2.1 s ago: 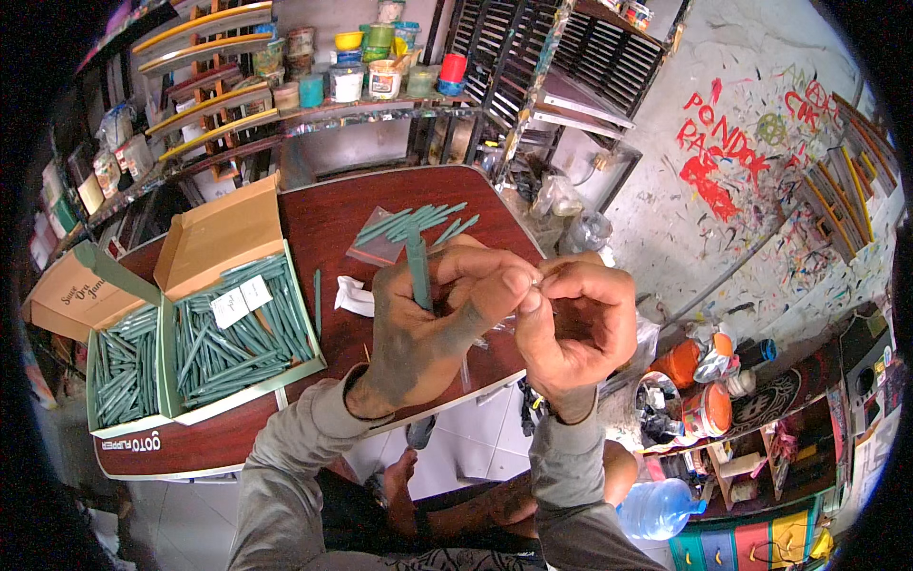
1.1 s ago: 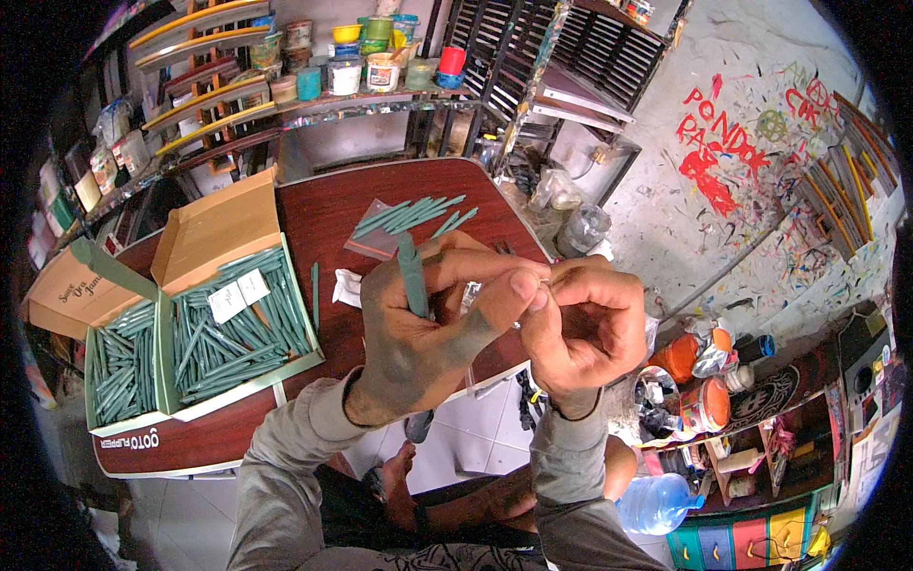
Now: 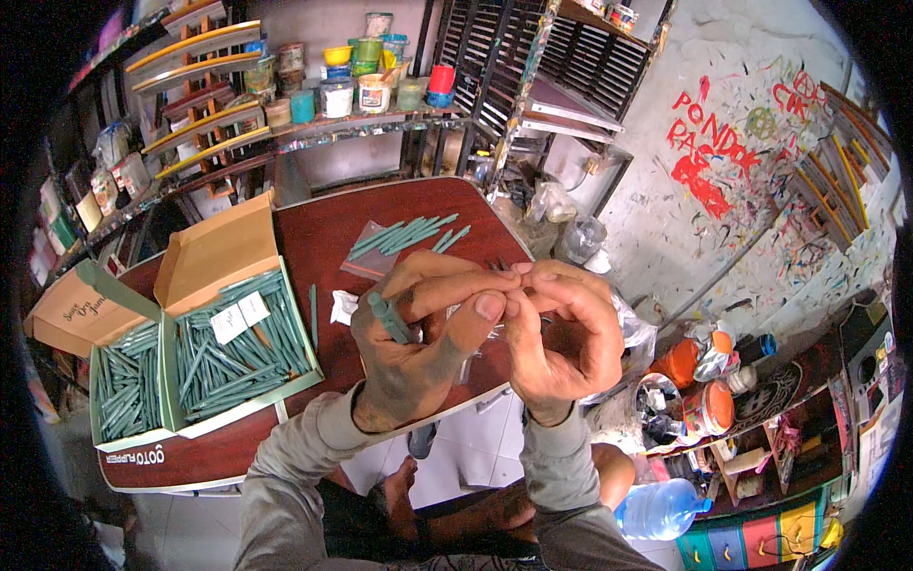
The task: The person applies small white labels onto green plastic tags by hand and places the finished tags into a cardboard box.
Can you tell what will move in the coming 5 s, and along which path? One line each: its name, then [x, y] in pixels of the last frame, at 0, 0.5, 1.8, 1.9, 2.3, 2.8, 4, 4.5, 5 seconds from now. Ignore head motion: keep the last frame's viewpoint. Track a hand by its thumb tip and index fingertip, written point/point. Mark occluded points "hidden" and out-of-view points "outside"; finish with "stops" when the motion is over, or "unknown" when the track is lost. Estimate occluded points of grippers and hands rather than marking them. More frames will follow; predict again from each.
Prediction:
green plastic pen: [395, 327] [398, 340] [403, 371] [402, 370] [398, 362] [398, 349] [400, 335] [396, 319] [403, 300]
clear label strip with white lettering: [502, 305] [496, 329] [506, 336] [505, 336] [491, 341] [491, 343] [483, 349] [490, 326] [499, 329]
left hand: [494, 305]/[499, 284] [499, 316]/[502, 290] [502, 329]/[503, 301] [500, 331]/[502, 303] [496, 326]/[496, 297] [494, 319]/[497, 289] [480, 314]/[497, 305] [476, 308]/[494, 301] [493, 309]/[503, 303]
right hand: [508, 292]/[541, 276] [509, 295]/[537, 284] [511, 310]/[532, 294] [509, 308]/[524, 292] [510, 308]/[519, 283] [505, 307]/[520, 297] [495, 317]/[532, 312] [493, 315]/[527, 308] [500, 318]/[525, 311]

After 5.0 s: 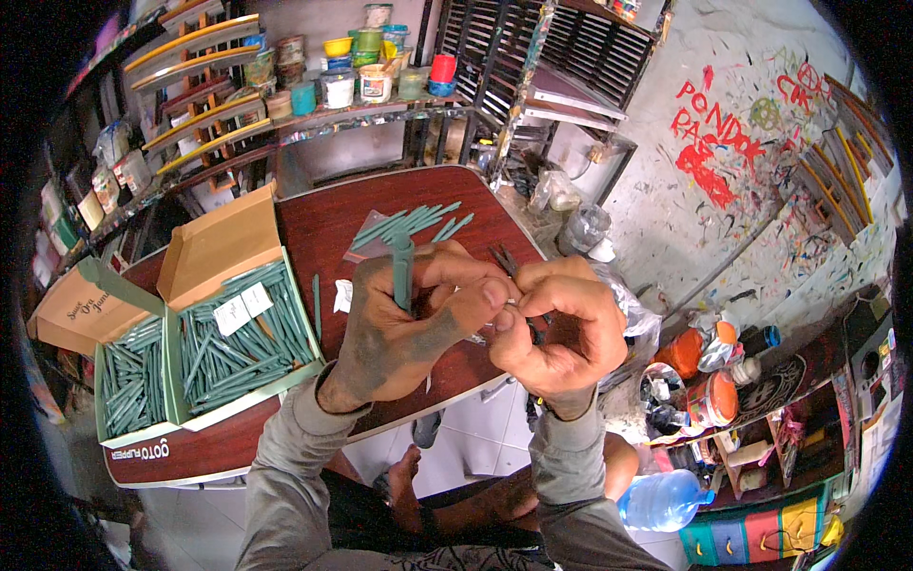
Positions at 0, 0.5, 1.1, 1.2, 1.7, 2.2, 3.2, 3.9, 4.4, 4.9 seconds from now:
green plastic pen: [402, 285] [395, 305] [399, 312] [403, 312] [396, 298] [385, 255] [422, 262] [421, 264] [385, 238] [393, 251]
clear label strip with white lettering: [499, 314] [514, 301] [481, 333] [481, 332] [498, 296] [489, 278] [505, 282] [514, 274] [494, 264] [499, 265]
left hand: [493, 294]/[504, 288] [501, 301]/[505, 284] [491, 294]/[501, 277] [486, 293]/[501, 279] [494, 288]/[493, 269] [471, 269]/[463, 255] [479, 286]/[471, 268] [488, 284]/[484, 266] [467, 271]/[471, 255] [470, 279]/[471, 262]
right hand: [501, 303]/[526, 296] [506, 298]/[536, 291] [506, 291]/[528, 287] [504, 294]/[527, 288] [507, 282]/[526, 271] [509, 284]/[499, 262] [508, 284]/[509, 270] [521, 283]/[519, 272] [512, 281]/[496, 263] [513, 281]/[500, 266]

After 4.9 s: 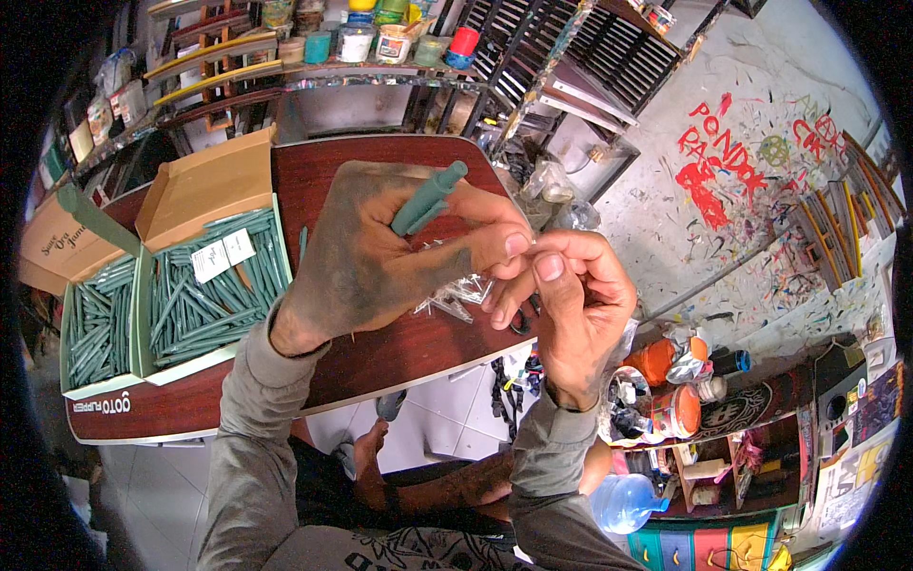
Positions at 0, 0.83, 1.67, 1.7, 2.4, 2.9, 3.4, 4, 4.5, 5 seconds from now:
green plastic pen: [419, 207] [423, 207] [424, 212] [424, 212] [421, 204] [410, 244] [394, 287] [401, 281] [404, 275] [406, 272]
left hand: [500, 251]/[502, 234] [502, 245]/[501, 224] [502, 251]/[502, 223] [500, 252]/[503, 222] [505, 246]/[502, 226] [512, 252]/[516, 230] [502, 268]/[520, 236] [502, 265]/[515, 237] [505, 264]/[514, 241] [504, 259]/[515, 230]
right hand: [544, 261]/[530, 243] [546, 254]/[526, 243] [547, 256]/[529, 244] [548, 256]/[528, 243] [541, 258]/[529, 243] [534, 258]/[565, 226] [534, 272]/[558, 245] [542, 268]/[566, 237] stops

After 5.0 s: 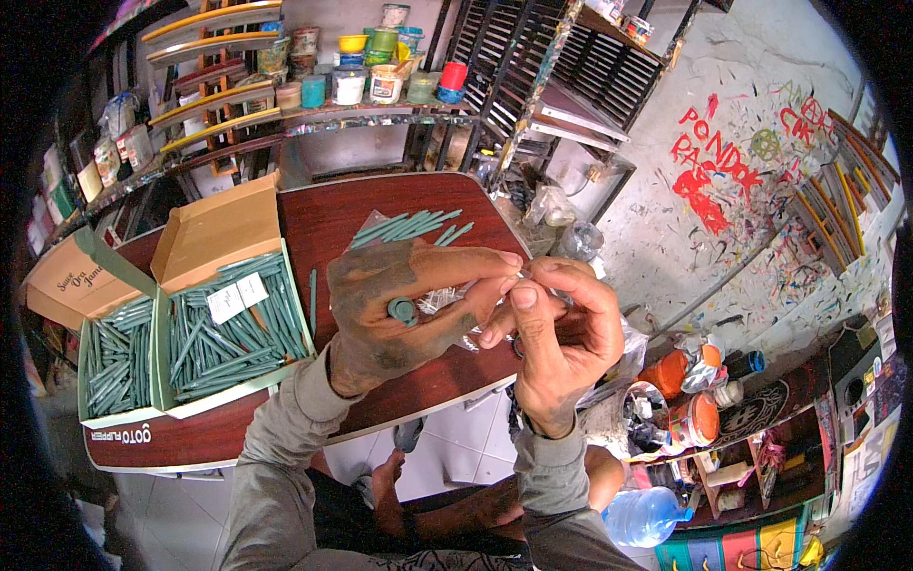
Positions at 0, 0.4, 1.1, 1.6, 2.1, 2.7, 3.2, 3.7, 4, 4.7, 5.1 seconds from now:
green plastic pen: [402, 310] [402, 308] [404, 306] [404, 305] [405, 304] [404, 303] [413, 319] [414, 315] [419, 320] [402, 284] [410, 295]
clear label strip with white lettering: [521, 276] [521, 274] [521, 273] [521, 272] [520, 271] [521, 271] [519, 288] [520, 288] [520, 299] [517, 288] [517, 290]
left hand: [490, 293]/[496, 266] [490, 291]/[492, 268] [494, 289]/[497, 263] [494, 290]/[492, 267] [493, 294]/[497, 284] [496, 298]/[497, 283] [495, 298]/[507, 270] [507, 297]/[521, 255] [496, 309]/[522, 278] [499, 288]/[505, 250] [505, 283]/[516, 250]
right hand: [524, 294]/[544, 269] [525, 292]/[548, 268] [522, 293]/[545, 269] [517, 292]/[531, 263] [524, 291]/[542, 263] [519, 291]/[533, 267] [519, 287]/[542, 277] [515, 290]/[541, 285] [518, 294]/[544, 289] [523, 290]/[553, 240] [516, 291]/[532, 261]

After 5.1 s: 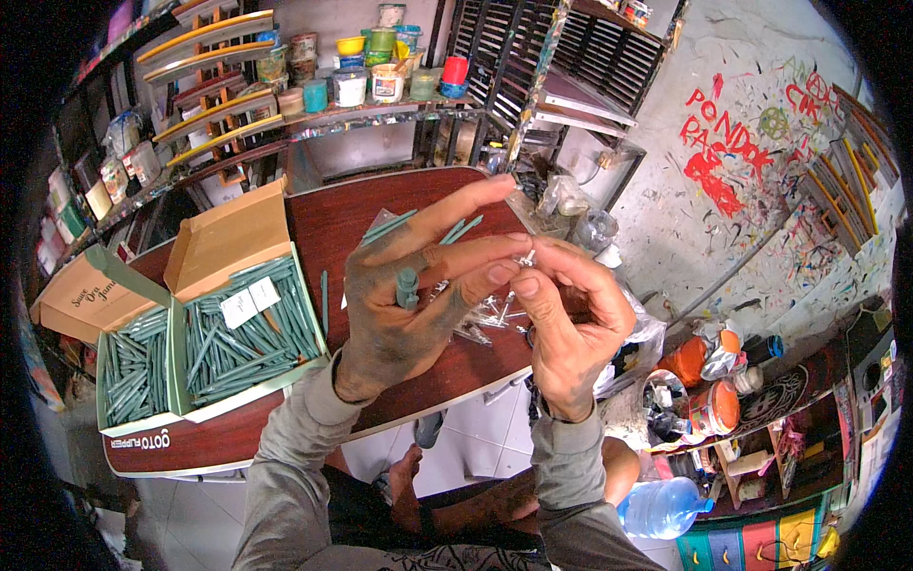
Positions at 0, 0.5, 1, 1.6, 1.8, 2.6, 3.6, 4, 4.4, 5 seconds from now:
green plastic pen: [408, 291] [385, 278] [390, 286] [385, 273] [383, 276] [369, 281] [409, 301] [403, 259] [402, 240] [426, 235]
clear label strip with white lettering: [516, 281] [506, 291] [503, 300] [499, 312] [498, 310] [481, 305] [506, 293] [553, 262] [554, 272] [460, 293]
left hand: [504, 275]/[512, 241] [491, 277]/[492, 235] [491, 286]/[492, 255] [492, 279]/[491, 247] [490, 280]/[490, 249] [468, 267]/[467, 244] [495, 276]/[493, 256] [395, 187]/[438, 208] [364, 178]/[421, 169] [384, 210]/[443, 170]
right hand: [517, 282]/[531, 250] [516, 280]/[530, 268] [509, 289]/[528, 280] [498, 298]/[520, 252] [496, 294]/[518, 261] [484, 293]/[486, 286] [512, 279]/[519, 260] [581, 245]/[571, 237] [586, 267]/[577, 248] [472, 285]/[468, 268]

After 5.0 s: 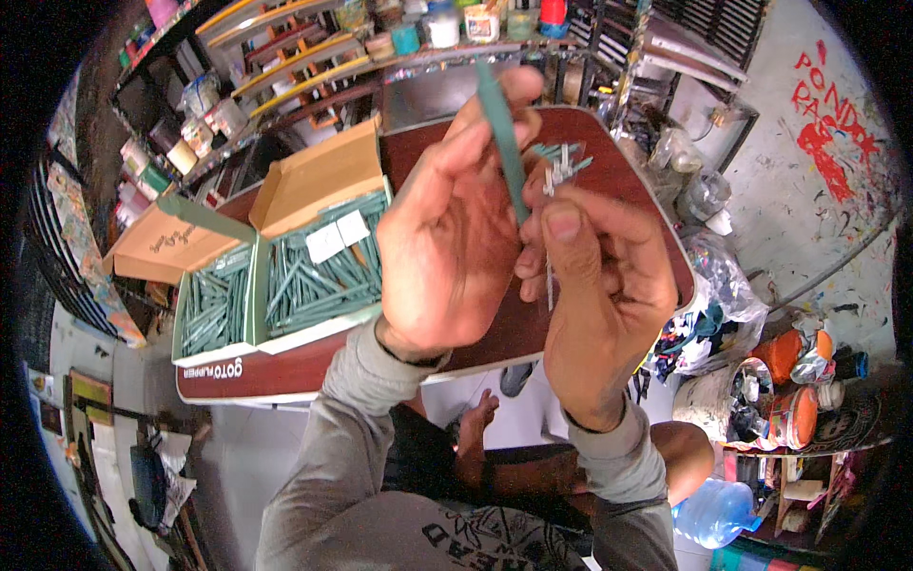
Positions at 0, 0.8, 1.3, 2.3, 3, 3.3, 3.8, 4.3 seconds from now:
green plastic pen: [509, 154] [528, 175] [537, 182] [524, 171] [528, 173] [532, 175] [537, 176] [543, 173]
clear label strip with white lettering: [551, 228] [545, 242] [550, 242] [544, 244] [551, 243] [553, 242] [557, 247] [568, 250]
left hand: [453, 122]/[529, 80] [437, 116]/[588, 102] [445, 103]/[599, 110] [509, 92]/[593, 96] [520, 92]/[595, 97] [526, 98]/[601, 100] [528, 120]/[596, 104] [532, 127]/[580, 97]
right hand: [565, 218]/[562, 198] [555, 205]/[551, 182] [564, 205]/[559, 186] [546, 198]/[543, 173] [550, 194]/[543, 189] [552, 195]/[548, 186] [556, 200]/[556, 188] [563, 199]/[559, 174]

